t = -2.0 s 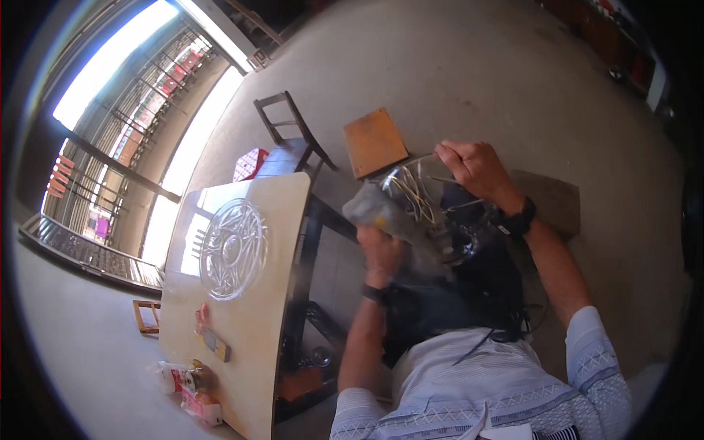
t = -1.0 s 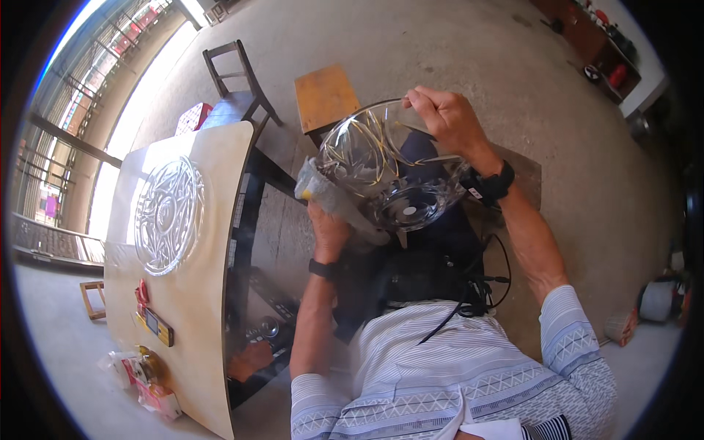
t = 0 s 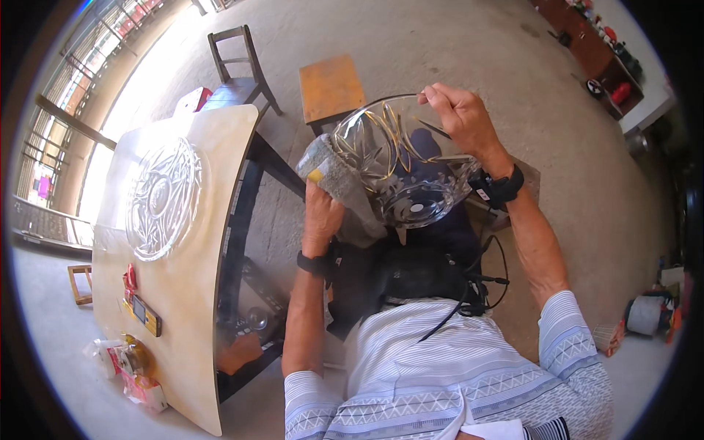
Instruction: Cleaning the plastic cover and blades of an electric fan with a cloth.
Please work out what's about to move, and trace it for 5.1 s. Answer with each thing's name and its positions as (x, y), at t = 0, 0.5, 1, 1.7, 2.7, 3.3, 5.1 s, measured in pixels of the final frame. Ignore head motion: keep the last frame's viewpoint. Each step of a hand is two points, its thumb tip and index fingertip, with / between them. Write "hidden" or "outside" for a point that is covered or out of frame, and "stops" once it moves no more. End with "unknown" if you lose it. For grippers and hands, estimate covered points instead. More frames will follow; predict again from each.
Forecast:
clear patterned bowl with gold accents: (403, 161) (421, 158) (404, 157) (411, 158) (414, 159) (411, 159) (455, 170)
gray cloth with yellow checks: (339, 185) (374, 144) (335, 183) (352, 161) (356, 152) (340, 172) (392, 153)
left hand: (347, 181)/(339, 159) (376, 132)/(372, 106) (337, 170)/(335, 153) (350, 131)/(353, 120) (349, 125)/(352, 114) (344, 173)/(340, 153) (420, 208)/(429, 170)

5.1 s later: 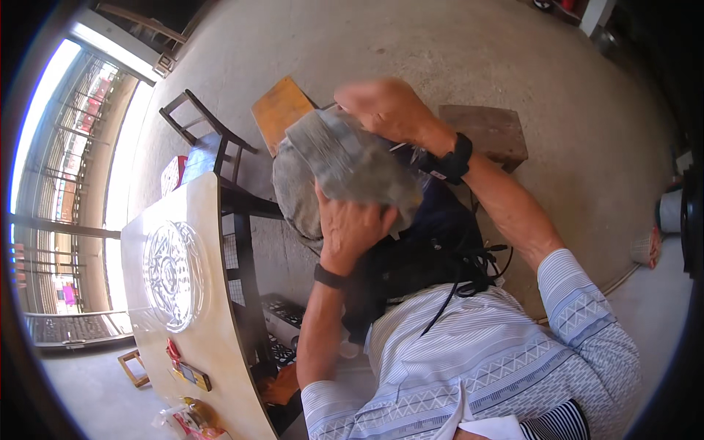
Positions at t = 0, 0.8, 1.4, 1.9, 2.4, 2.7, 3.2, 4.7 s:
clear patterned bowl with gold accents: (405, 159) (358, 156) (360, 164) (382, 154) (369, 161) (375, 137) (352, 162) (368, 158)
gray cloth with yellow checks: (341, 167) (317, 184) (301, 209) (319, 156) (307, 172) (336, 167) (311, 192) (317, 192)
left hand: (390, 207)/(383, 169) (318, 179)/(295, 162) (297, 189)/(283, 175) (308, 125)/(309, 116) (348, 161)/(316, 137) (405, 186)/(382, 149) (311, 174)/(290, 163) (295, 174)/(294, 158)
right hand: (342, 99)/(348, 103) (346, 95)/(353, 101) (393, 91)/(398, 104) (422, 93)/(414, 105) (342, 118)/(368, 112) (344, 99)/(366, 98) (347, 103)/(371, 103) (405, 94)/(422, 112)

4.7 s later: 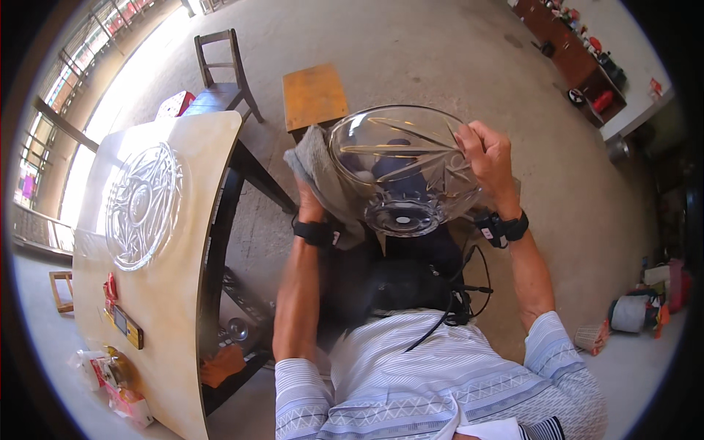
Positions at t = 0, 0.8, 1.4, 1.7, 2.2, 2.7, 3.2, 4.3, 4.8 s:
clear patterned bowl with gold accents: (401, 168) (404, 164) (388, 137) (402, 151) (398, 142) (397, 133) (406, 162) (408, 165) (426, 169)
gray cloth with yellow checks: (324, 181) (333, 162) (383, 188) (358, 189) (372, 190) (377, 182) (348, 150) (348, 132) (361, 142)
left hand: (312, 156)/(316, 140) (352, 168)/(341, 143) (427, 220)/(441, 192) (390, 211)/(385, 179) (410, 222)/(419, 191) (415, 215)/(419, 182) (354, 155)/(352, 142) (359, 122)/(360, 105) (396, 163)/(392, 120)
right hand: (462, 127)/(465, 149) (412, 135)/(423, 103) (417, 121)/(425, 97) (417, 119)/(426, 95) (417, 117)/(427, 97) (421, 116)/(430, 94) (424, 122)/(433, 100) (437, 136)/(440, 118) (435, 106)/(437, 127)

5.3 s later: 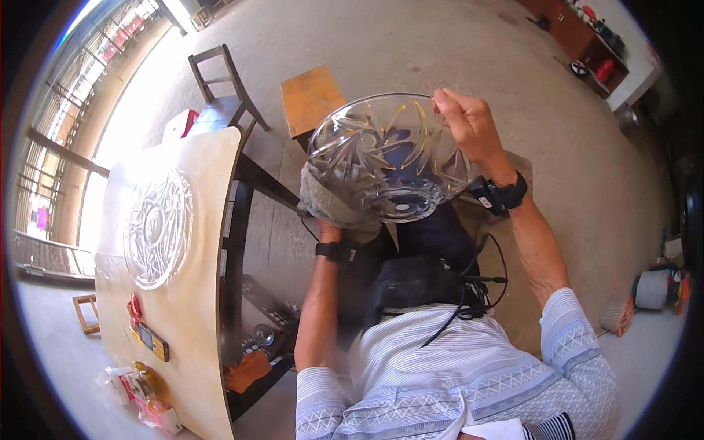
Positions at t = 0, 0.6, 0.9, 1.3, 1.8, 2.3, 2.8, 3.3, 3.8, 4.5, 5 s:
clear patterned bowl with gold accents: (391, 156) (414, 153) (425, 155) (392, 148) (403, 149) (405, 146) (412, 143) (434, 141) (412, 146) (412, 131) (408, 144)
gray cloth with yellow checks: (357, 141) (352, 141) (362, 144) (333, 191) (325, 157) (333, 150) (361, 168) (388, 151) (360, 186) (384, 162) (363, 180)
right hand: (439, 92)/(438, 114) (443, 91)/(444, 113) (439, 91)/(439, 113) (440, 84)/(438, 107) (479, 119)/(465, 135) (416, 125)/(418, 85) (424, 108)/(428, 80) (429, 105)/(436, 81) (431, 105)/(439, 84) (415, 101)/(425, 74) (423, 103)/(433, 78)

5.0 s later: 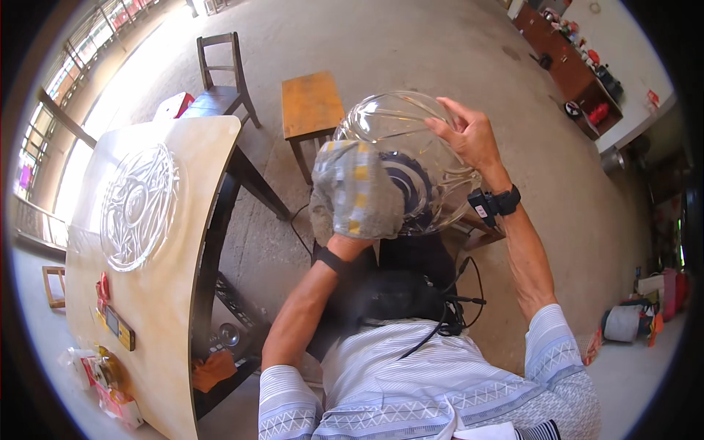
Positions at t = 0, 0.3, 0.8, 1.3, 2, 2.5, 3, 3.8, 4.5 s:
clear patterned bowl with gold accents: (405, 161) (416, 159) (408, 168) (406, 176) (409, 177) (401, 183) (442, 213) (405, 188) (407, 182)
gray cloth with yellow checks: (354, 190) (375, 173) (336, 175) (337, 171) (340, 158) (324, 185) (385, 165) (313, 180) (342, 140)
left hand: (393, 209)/(389, 178) (414, 195)/(419, 160) (347, 176)/(341, 158) (366, 172)/(356, 148) (368, 147)/(359, 119) (351, 178)/(346, 154) (406, 194)/(420, 163) (330, 181)/(326, 158) (354, 142)/(357, 117)
right hand: (427, 123)/(439, 101) (430, 128)/(441, 103) (427, 146)/(443, 110) (431, 161)/(448, 118) (439, 161)/(448, 123) (434, 181)/(448, 135) (454, 160)/(448, 137) (440, 172)/(443, 147) (481, 176)/(459, 174)

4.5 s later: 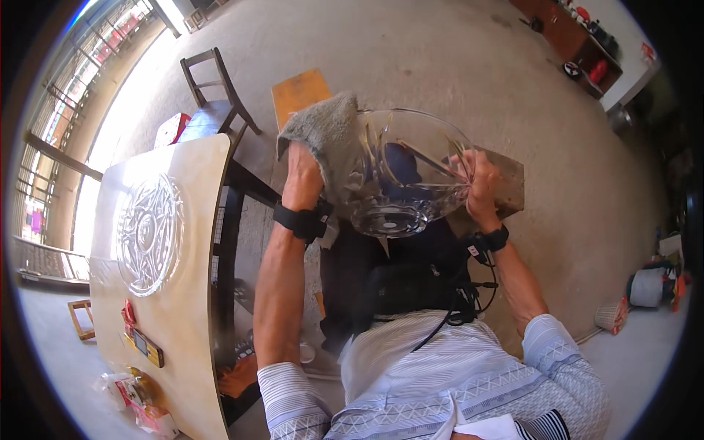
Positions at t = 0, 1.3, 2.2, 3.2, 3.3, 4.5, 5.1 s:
clear patterned bowl with gold accents: (401, 172) (407, 187) (406, 198) (395, 173) (398, 170) (403, 181) (380, 174)
gray cloth with yellow checks: (328, 141) (361, 151) (330, 180) (313, 165) (319, 153) (330, 159) (317, 217)
left hand: (340, 141)/(339, 115) (381, 147)/(380, 124) (347, 188)/(342, 157) (322, 167)/(318, 142) (328, 152)/(326, 125) (345, 158)/(343, 132) (328, 209)/(322, 194)
right hand: (479, 154)/(457, 155) (442, 132)/(442, 146) (436, 158)/(442, 165) (470, 146)/(457, 147) (467, 148)/(452, 149) (402, 125)/(414, 127) (400, 119)/(408, 120)

